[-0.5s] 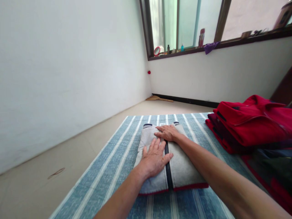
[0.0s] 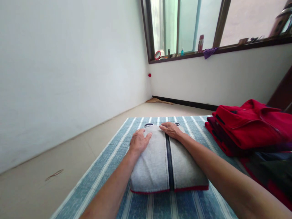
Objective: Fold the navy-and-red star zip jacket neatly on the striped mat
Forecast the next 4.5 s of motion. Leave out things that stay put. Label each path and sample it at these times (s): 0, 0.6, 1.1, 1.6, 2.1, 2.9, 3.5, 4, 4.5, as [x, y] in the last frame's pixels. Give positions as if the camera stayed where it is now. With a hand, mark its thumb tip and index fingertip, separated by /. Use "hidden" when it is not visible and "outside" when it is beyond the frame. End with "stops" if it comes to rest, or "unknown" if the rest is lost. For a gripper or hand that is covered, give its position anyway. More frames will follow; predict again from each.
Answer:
navy, red and grey star zip jacket: [168, 157] [168, 157] [170, 142] outside outside outside outside outside outside
left hand: [153, 134]/[150, 133] [152, 130]/[150, 132] [130, 175]/[124, 139] outside outside outside outside outside unknown
right hand: [160, 129]/[160, 127] [175, 128]/[177, 130] [209, 168]/[206, 123] outside outside outside outside outside unknown

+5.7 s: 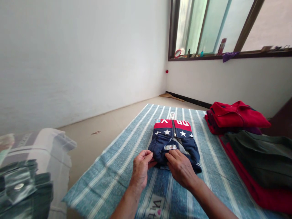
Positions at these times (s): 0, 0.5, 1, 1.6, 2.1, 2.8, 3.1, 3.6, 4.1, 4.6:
left hand: [155, 153]/[152, 155] [155, 153]/[151, 153] [155, 151]/[152, 148] [153, 150]/[151, 149] [154, 150]/[152, 148] [153, 146]/[153, 147] [153, 147]/[152, 147] [153, 146]/[157, 145] [158, 137]/[160, 133] [159, 138]/[159, 141]
right hand: [169, 160]/[165, 159] [170, 161]/[164, 155] [170, 157]/[165, 151] [172, 156]/[170, 160] [156, 154]/[160, 156] [159, 153]/[160, 158] [158, 153]/[160, 160] [159, 155]/[160, 162] stops

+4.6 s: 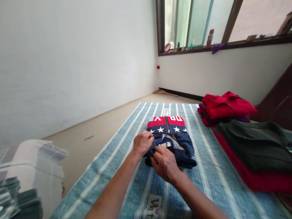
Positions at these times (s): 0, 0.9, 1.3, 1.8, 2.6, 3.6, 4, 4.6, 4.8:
left hand: [152, 137]/[153, 140] [156, 136]/[158, 136] [155, 154]/[160, 150] [148, 152]/[151, 155] [164, 150]/[165, 153] [180, 152]/[181, 156] [181, 155]/[181, 158] [178, 138]/[177, 130] [179, 135]/[177, 134]
right hand: [152, 156]/[154, 162] [150, 156]/[152, 162] [168, 159]/[168, 158] [182, 150]/[180, 155] [178, 152]/[179, 157] [190, 141]/[189, 139] [186, 140]/[185, 140] [186, 149]/[185, 148] [187, 150]/[184, 148]

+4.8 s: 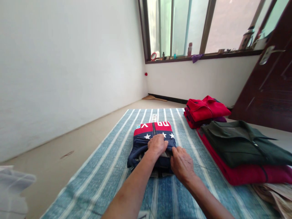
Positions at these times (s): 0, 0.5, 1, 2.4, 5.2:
navy, red and grey star zip jacket: [154, 147] [154, 148] [154, 148] [154, 148] [158, 153]
left hand: [166, 142]/[165, 141] [159, 140]/[161, 140] [157, 142]/[159, 139] [160, 155]/[157, 152] unknown
right hand: [175, 156]/[172, 155] [175, 159]/[169, 156] [174, 160]/[169, 154] [170, 153]/[166, 150] [149, 126]/[153, 129]

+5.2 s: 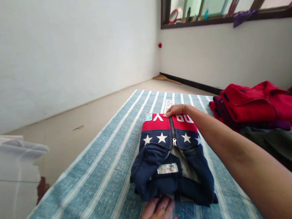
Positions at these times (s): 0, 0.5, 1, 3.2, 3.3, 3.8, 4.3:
navy, red and grey star zip jacket: [172, 155] [172, 154] [171, 154] [160, 168] [163, 173] [164, 180] [165, 185]

